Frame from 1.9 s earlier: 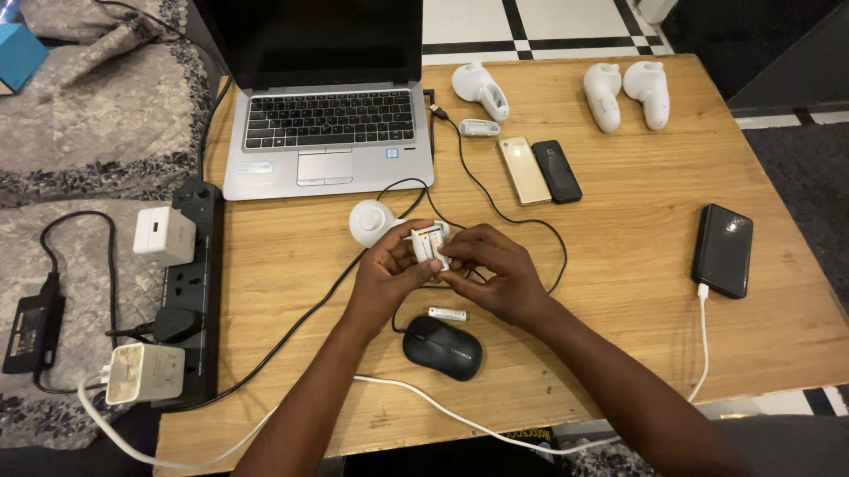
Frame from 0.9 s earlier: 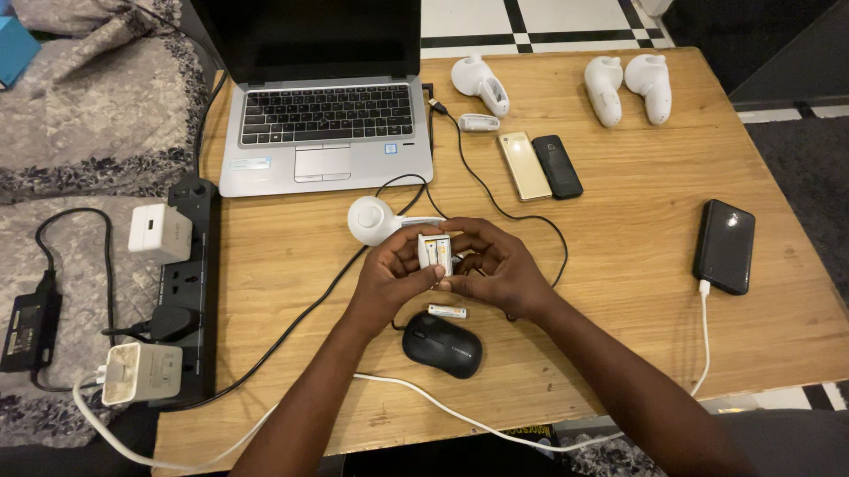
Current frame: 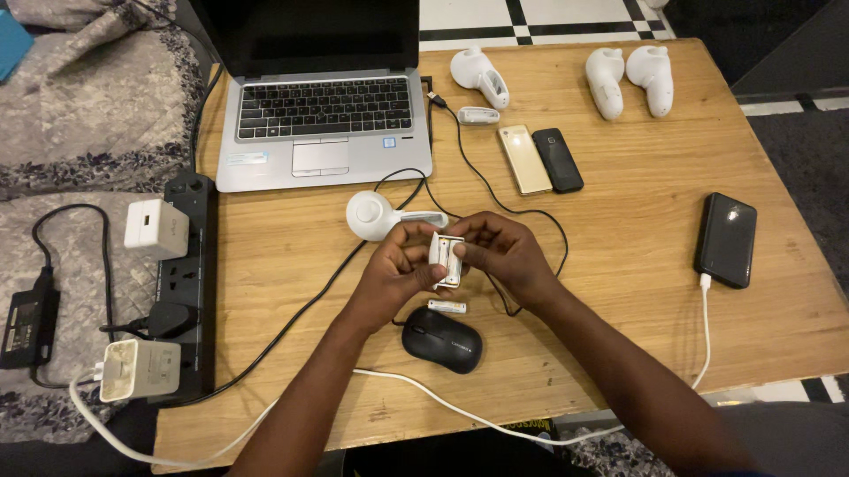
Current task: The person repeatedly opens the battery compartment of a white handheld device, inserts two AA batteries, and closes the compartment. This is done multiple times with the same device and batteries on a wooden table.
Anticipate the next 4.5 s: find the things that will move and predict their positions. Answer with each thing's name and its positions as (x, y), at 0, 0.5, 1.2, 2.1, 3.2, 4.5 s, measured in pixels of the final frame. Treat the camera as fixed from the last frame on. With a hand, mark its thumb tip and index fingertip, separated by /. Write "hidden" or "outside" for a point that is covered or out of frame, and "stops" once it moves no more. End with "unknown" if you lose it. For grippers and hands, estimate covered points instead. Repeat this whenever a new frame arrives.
white battery holder with cover: (446, 260) (457, 248) (473, 206) (466, 212) (483, 199) (477, 207)
white VR controller: (386, 217) (386, 217) (390, 221) (395, 224) (412, 226) (442, 248)
left hand: (442, 267)/(438, 232) (441, 263)/(439, 230) (372, 225)/(360, 213) (392, 240)/(359, 192) (407, 240)/(370, 201) (451, 257)/(444, 227)
right hand: (459, 248)/(451, 233) (471, 238)/(470, 227) (491, 211)/(489, 189) (478, 213)/(480, 200) (500, 198)/(494, 189) (480, 227)/(495, 206)

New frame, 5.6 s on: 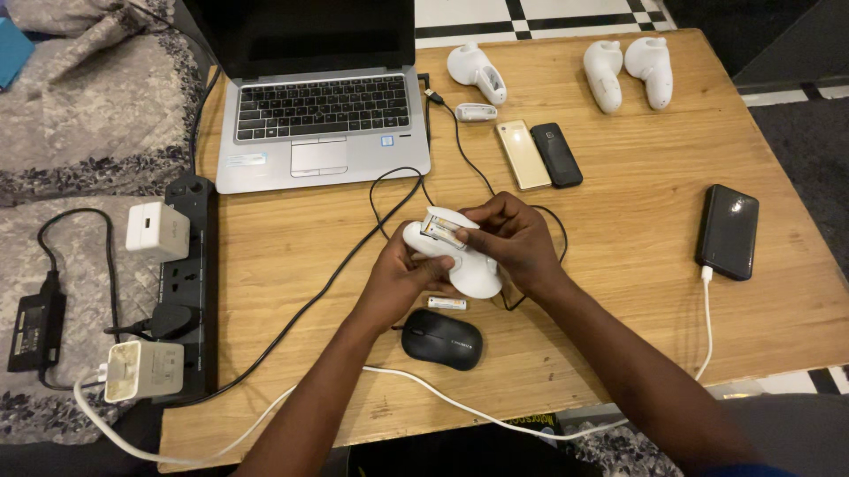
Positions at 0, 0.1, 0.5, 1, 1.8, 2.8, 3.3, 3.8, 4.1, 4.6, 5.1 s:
white battery holder with cover: (448, 227) (448, 227) (447, 227) (446, 226) (426, 217) (432, 227) (433, 228) hidden hidden hidden hidden
white VR controller: (458, 260) (458, 260) (460, 261) (459, 258) (446, 240) (456, 246) (459, 247) (455, 243) (461, 234) (473, 232) (472, 228)
left hand: (449, 259)/(441, 234) (448, 260)/(443, 233) (448, 258)/(439, 226) (442, 253)/(438, 232) (429, 242)/(423, 220) (441, 256)/(426, 217) (442, 258)/(427, 220) (436, 251)/(425, 217) (432, 245)/(424, 219) (443, 252)/(444, 241) (436, 246)/(443, 242)
right hand: (464, 233)/(471, 220) (464, 235)/(471, 222) (464, 235)/(469, 222) (468, 235)/(471, 226) (453, 280)/(448, 220) (466, 274)/(457, 228) (470, 275)/(460, 229) (465, 274)/(460, 223) (463, 260)/(489, 189) (472, 241)/(489, 199) (471, 240)/(489, 189)

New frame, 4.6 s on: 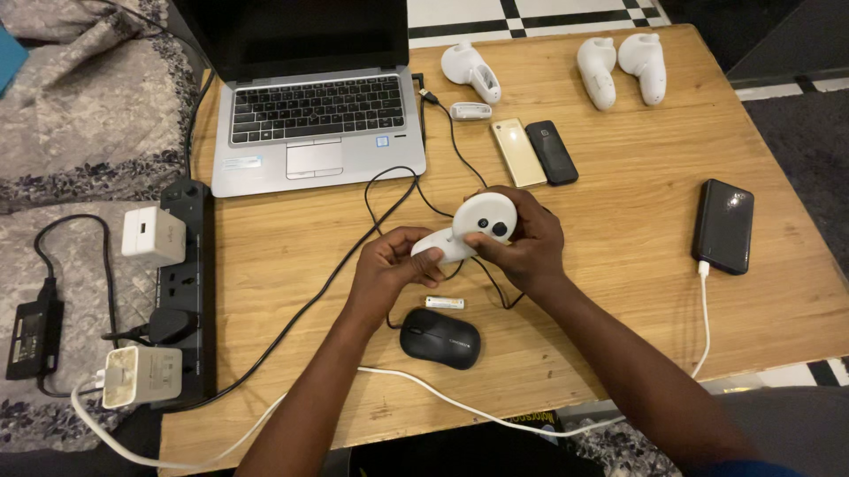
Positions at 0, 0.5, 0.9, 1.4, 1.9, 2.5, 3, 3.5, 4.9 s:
white VR controller: (467, 231) (467, 226) (464, 226) (451, 214) (452, 209) (448, 200) (486, 176) (514, 154) (545, 74)
left hand: (437, 251)/(439, 240) (431, 244)/(438, 241) (431, 247)/(441, 242) (407, 238)/(446, 243) (443, 261)/(436, 228) (440, 253)/(437, 224) (445, 252)/(439, 210) (445, 188)/(457, 159) (473, 44)/(483, 50)
right hand: (466, 239)/(483, 197) (465, 238)/(483, 188) (465, 240)/(478, 185) (455, 254)/(451, 204) (452, 248)/(461, 217) (449, 246)/(455, 202) (481, 212)/(488, 182) (506, 190)/(515, 165) (538, 101)/(557, 88)

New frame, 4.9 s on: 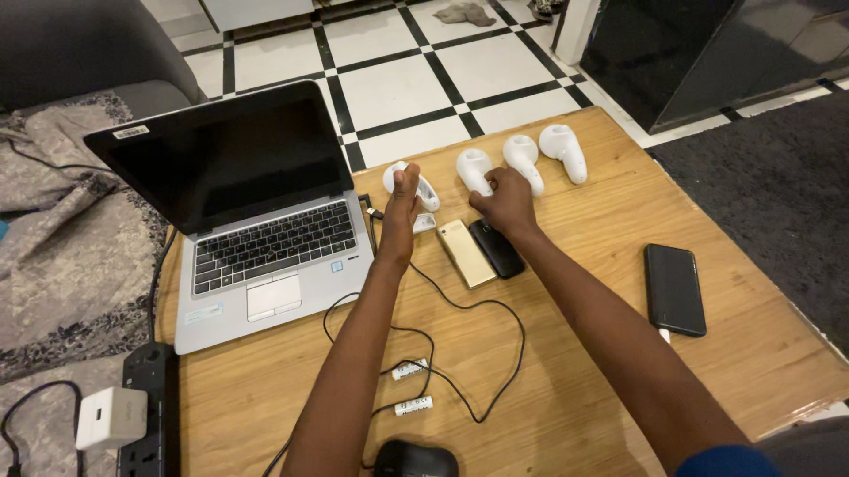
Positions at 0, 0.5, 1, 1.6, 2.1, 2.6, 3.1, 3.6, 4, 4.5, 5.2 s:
white VR controller: (417, 184) (411, 182) (411, 180) (401, 186) (373, 252) (334, 362) (342, 373) (338, 382) (338, 390) (329, 401) (352, 398)
left hand: (393, 176)/(411, 167) (375, 185)/(397, 174) (367, 192)/(387, 180) (330, 211)/(357, 187) (272, 328)/(294, 277) (298, 373)/(295, 334) (305, 374)/(319, 349) (307, 378)/(313, 353) (312, 378)/(311, 360) (289, 362)/(293, 349) (327, 257)/(354, 238)
right hand: (473, 197)/(488, 181) (470, 197)/(485, 175) (427, 197)/(443, 175) (414, 207)/(425, 192) (407, 280)/(409, 249) (373, 375)/(361, 341) (374, 387)/(366, 353) (375, 391)/(367, 355) (371, 394)/(365, 358) (374, 377)/(370, 345) (413, 269)/(426, 243)

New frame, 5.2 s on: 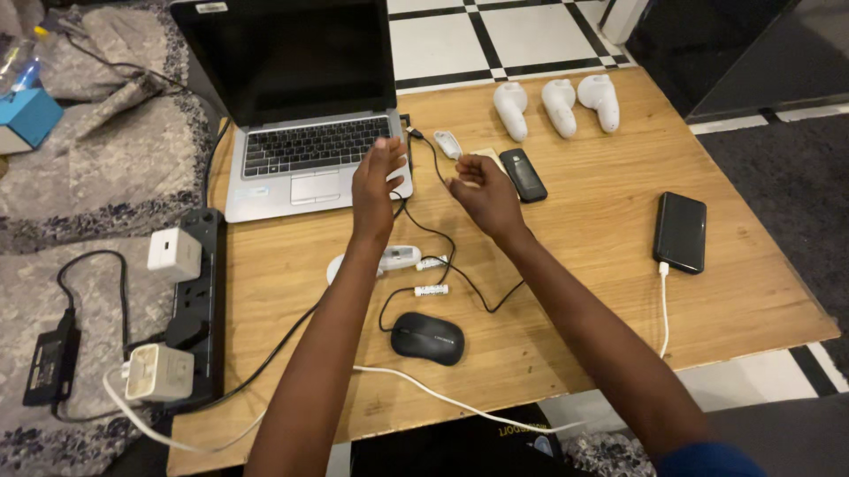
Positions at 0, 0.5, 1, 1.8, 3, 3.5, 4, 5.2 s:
white battery holder with cover: (447, 143) (449, 140) (450, 135) (404, 214) (394, 224) (386, 228) (390, 234) (402, 240)
white AA battery: (431, 290) (431, 290) (431, 290) (431, 290) (434, 283) (432, 279) (426, 232) (414, 242)
left hand: (378, 143)/(399, 139) (386, 106)/(407, 115) (374, 107)/(397, 113) (372, 234)/(370, 190) (396, 245)/(380, 213) (392, 247)/(372, 218) (399, 253)/(375, 223) (413, 272)/(387, 215)
right hand: (448, 180)/(462, 160) (447, 152)/(465, 132) (450, 150)/(462, 124) (418, 235)/(415, 200) (424, 291)/(426, 279) (426, 291)/(413, 272) (440, 238)/(435, 221) (424, 260)/(427, 240)

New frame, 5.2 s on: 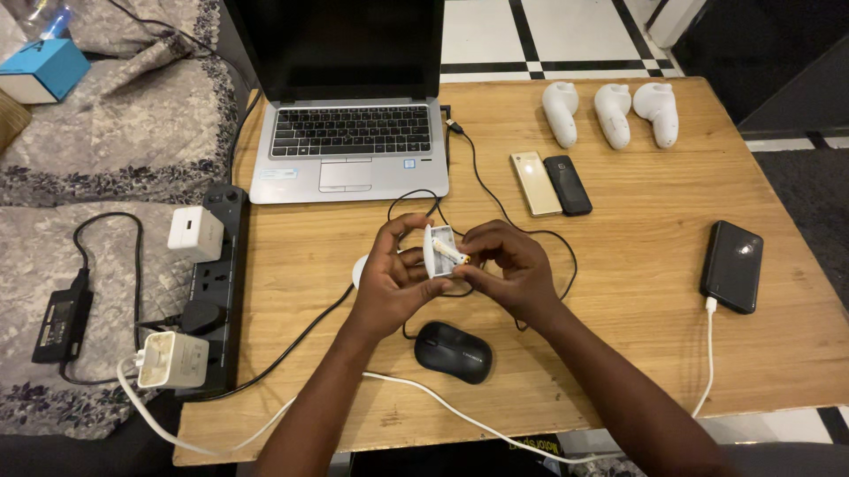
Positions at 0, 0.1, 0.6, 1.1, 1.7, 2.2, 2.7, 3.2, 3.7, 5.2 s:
left hand: (448, 285)/(426, 220) (450, 290)/(429, 223) (447, 290)/(428, 227) (446, 290)/(432, 227) (445, 289)/(435, 229) (444, 288)/(438, 235) (443, 287)/(437, 231) (443, 284)/(436, 228) (440, 286)/(439, 223) (440, 278)/(440, 235)
right hand: (460, 273)/(465, 251) (456, 279)/(465, 256) (445, 291)/(450, 266) (445, 284)/(452, 248) (448, 288)/(449, 251) (447, 289)/(448, 256) (445, 287)/(449, 260) (448, 279)/(445, 256) (454, 270)/(462, 249) (464, 251)/(472, 235)

